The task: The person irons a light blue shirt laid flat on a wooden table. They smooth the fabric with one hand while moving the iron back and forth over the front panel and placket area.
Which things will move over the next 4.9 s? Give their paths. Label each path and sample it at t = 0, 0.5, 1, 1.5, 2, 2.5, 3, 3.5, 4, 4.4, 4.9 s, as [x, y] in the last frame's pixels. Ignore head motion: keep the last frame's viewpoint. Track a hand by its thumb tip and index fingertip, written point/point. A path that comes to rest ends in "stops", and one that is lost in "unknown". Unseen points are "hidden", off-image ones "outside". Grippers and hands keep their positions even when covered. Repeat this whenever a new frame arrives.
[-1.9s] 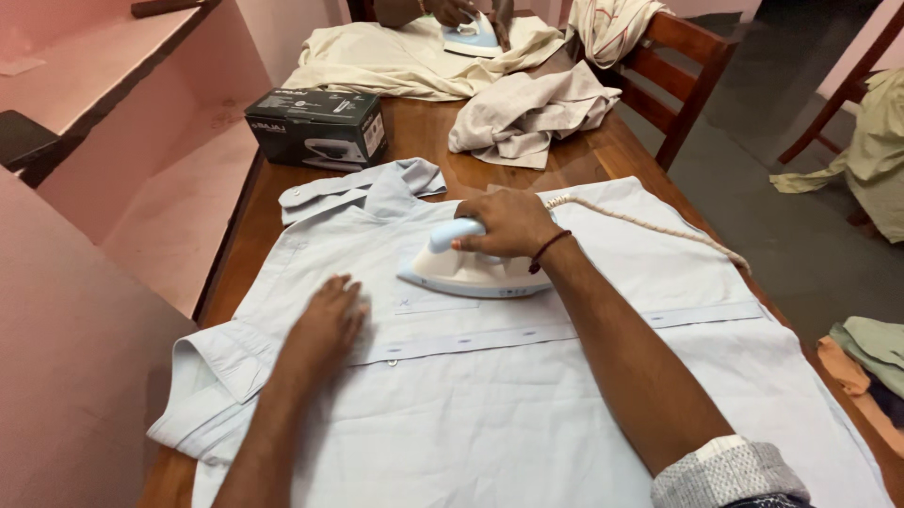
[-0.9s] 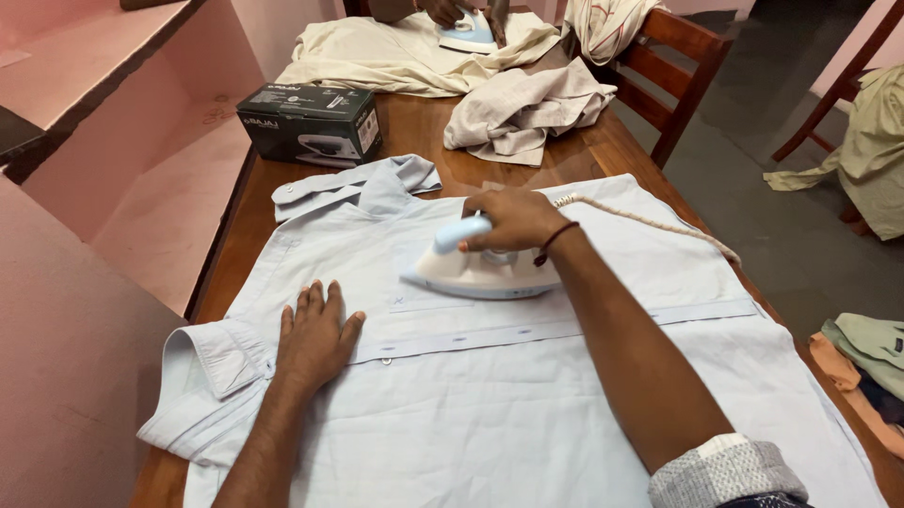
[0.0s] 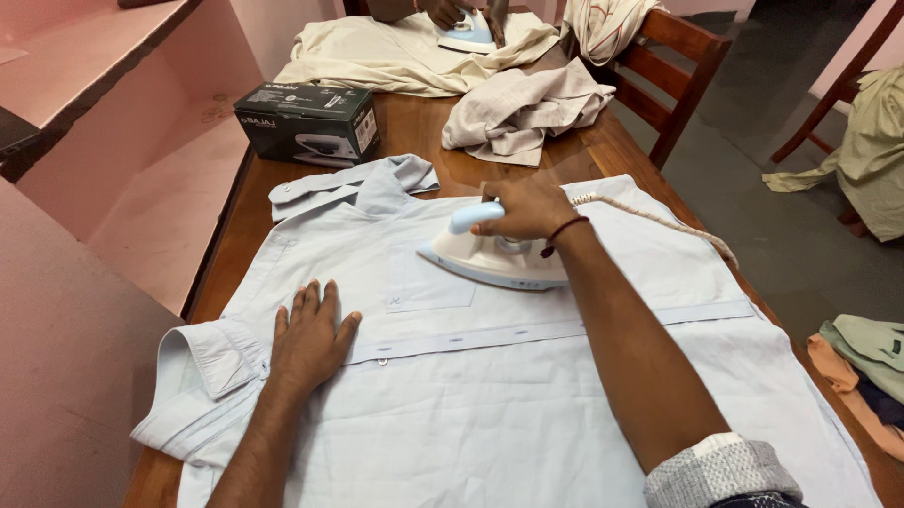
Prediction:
white and blue clothes iron: [494, 251] [515, 282] [517, 243] [518, 262] [468, 270] [471, 267] [475, 265] [481, 287] [476, 254] [478, 266] [477, 274]
left hand: [356, 315]/[329, 284] [355, 317]/[327, 284] [355, 316]/[328, 284] [349, 321]/[328, 289] [305, 309]/[301, 287] [302, 312]/[290, 285] [290, 307]/[282, 283] [305, 311]/[296, 287] [350, 321]/[352, 290] [365, 320]/[353, 285] [358, 317]/[344, 283]
right hand: [476, 235]/[491, 209] [519, 274]/[505, 250] [493, 220]/[510, 193] [511, 250]/[510, 227] [447, 256]/[455, 232] [445, 248]/[458, 224] [451, 250]/[463, 221] [476, 284]/[465, 253] [449, 231]/[466, 208] [458, 253]/[466, 224] [465, 268]/[467, 238]

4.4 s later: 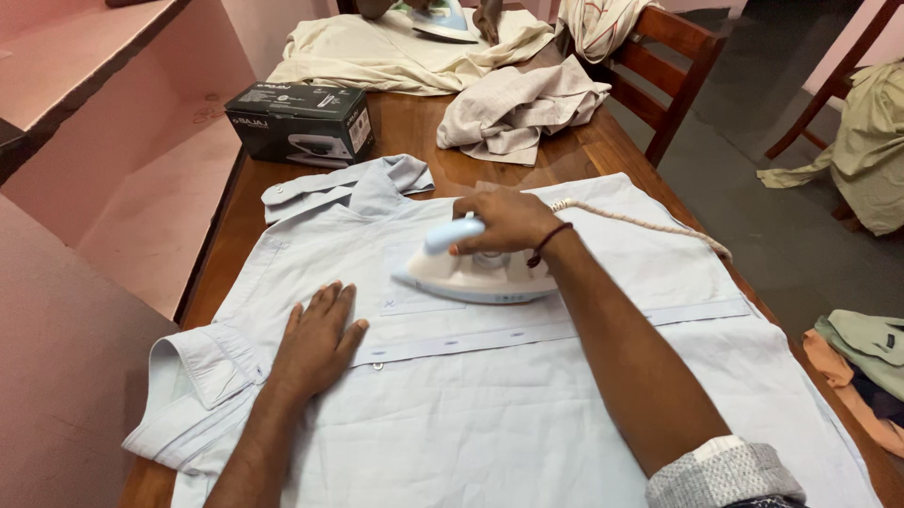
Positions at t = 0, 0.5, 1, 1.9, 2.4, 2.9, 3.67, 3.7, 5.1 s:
white and blue clothes iron: [475, 268] [474, 276] [476, 262] [501, 239] [497, 268] [501, 237] [495, 244] [494, 244] [460, 260]
left hand: [362, 323]/[349, 288] [355, 320]/[340, 285] [356, 320]/[341, 287] [357, 320]/[342, 285] [357, 321]/[342, 286] [357, 320]/[342, 286] [291, 309]/[285, 288] [291, 312]/[285, 292] [296, 314]/[293, 291]
right hand: [454, 255]/[463, 226] [462, 270]/[464, 239] [454, 248]/[465, 220] [467, 206]/[495, 185] [487, 261]/[481, 234] [470, 211]/[489, 186] [470, 217]/[481, 191] [469, 218]/[480, 192] [434, 236]/[449, 216]

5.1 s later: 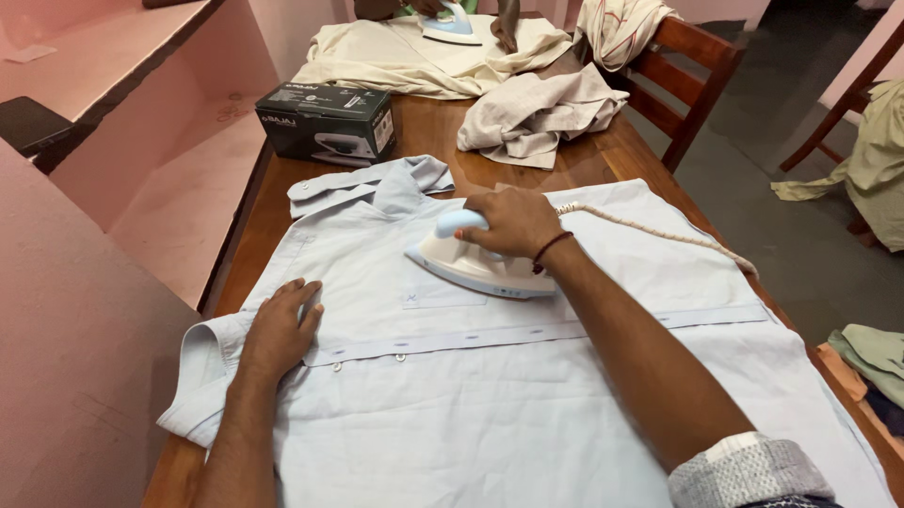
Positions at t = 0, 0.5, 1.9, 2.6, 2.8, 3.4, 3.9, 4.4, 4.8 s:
white and blue clothes iron: [483, 258] [505, 245] [372, 274] [373, 266] [373, 267] [402, 277] [424, 271] [448, 266] [483, 254]
left hand: [319, 307]/[317, 284] [321, 309]/[319, 286] [297, 281]/[273, 253] [292, 308]/[283, 253] [288, 314]/[283, 264] [297, 307]/[301, 279] [307, 300]/[300, 278] stops
right hand: [459, 234]/[473, 215] [472, 207]/[500, 201] [329, 246]/[354, 232] [326, 238]/[353, 222] [328, 243]/[353, 228] [355, 244]/[382, 231] [389, 240]/[415, 227] [408, 232]/[437, 222] [446, 217]/[471, 192]

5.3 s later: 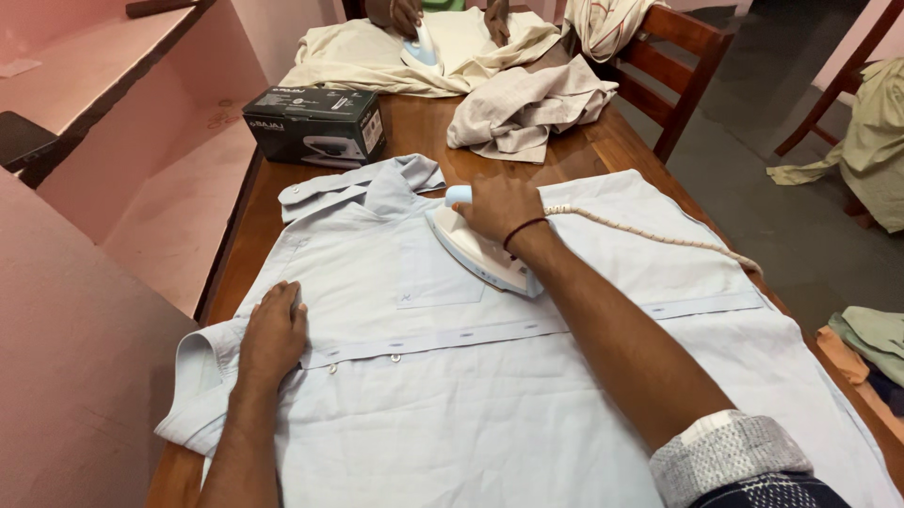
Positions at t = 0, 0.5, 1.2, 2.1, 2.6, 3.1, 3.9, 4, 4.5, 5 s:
white and blue clothes iron: [489, 243] [490, 234] [487, 236] [480, 272] [477, 244] [482, 282] [503, 285] [508, 274] [525, 283] [547, 245]
left hand: [302, 306]/[294, 283] [303, 307]/[296, 284] [310, 307]/[308, 282] [312, 306]/[310, 281] [311, 308]/[309, 282] [311, 309]/[309, 282] [354, 314]/[341, 282] stops
right hand: [455, 207]/[482, 200] [457, 201]/[481, 189] [453, 206]/[476, 194] [466, 262]/[468, 235] [446, 220]/[466, 206] [470, 274]/[468, 245] [488, 276]/[484, 246] [491, 266]/[492, 238] [514, 274]/[512, 245] [523, 223]/[541, 200]

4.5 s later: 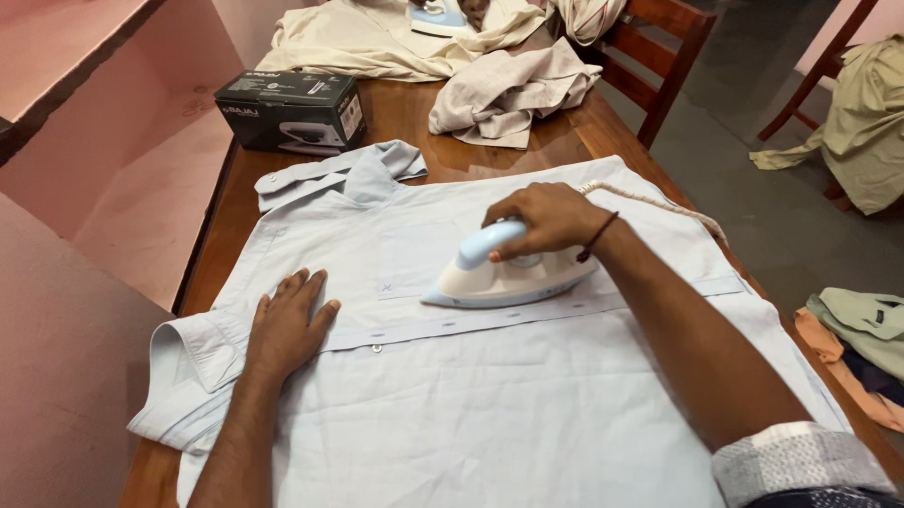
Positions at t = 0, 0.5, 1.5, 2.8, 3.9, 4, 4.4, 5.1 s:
white and blue clothes iron: [506, 270] [528, 230] [553, 260] [607, 252] [619, 246] [622, 245] [642, 219] [642, 227]
right hand: [494, 260]/[492, 231] [503, 208]/[521, 184] [541, 249]/[540, 220] [598, 241]/[592, 215] [610, 234]/[607, 206] [615, 234]/[611, 206] [618, 186]/[644, 170] [624, 193]/[644, 174]

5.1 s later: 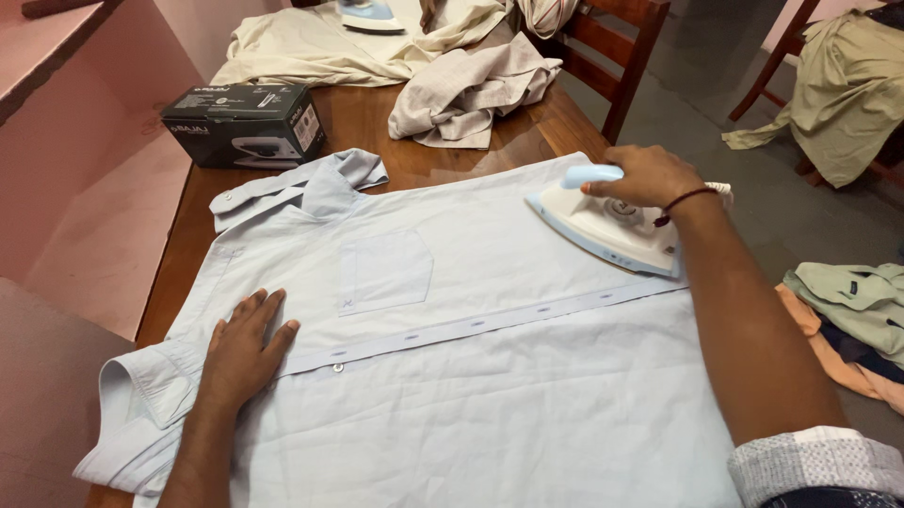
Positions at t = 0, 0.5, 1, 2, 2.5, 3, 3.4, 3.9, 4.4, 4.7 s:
white and blue clothes iron: [605, 226] [603, 237] [601, 218] [568, 233] [583, 223] [576, 226] [600, 217] [623, 209] [608, 221] [620, 230]
left hand: [294, 326]/[281, 294] [294, 327]/[280, 294] [302, 323]/[291, 293] [390, 354]/[394, 312] [354, 349]/[344, 307] [275, 331]/[262, 295] [277, 330]/[262, 294] [281, 322]/[273, 295] [323, 318]/[308, 283] [325, 320]/[310, 284]
right hand: [583, 193]/[604, 172] [590, 216]/[601, 198] [572, 186]/[596, 170] [544, 210]/[557, 186] [553, 194]/[575, 169] [554, 203]/[568, 179] [573, 182]/[598, 169] [594, 164]/[627, 158] [587, 197]/[597, 171] [619, 222]/[612, 194]

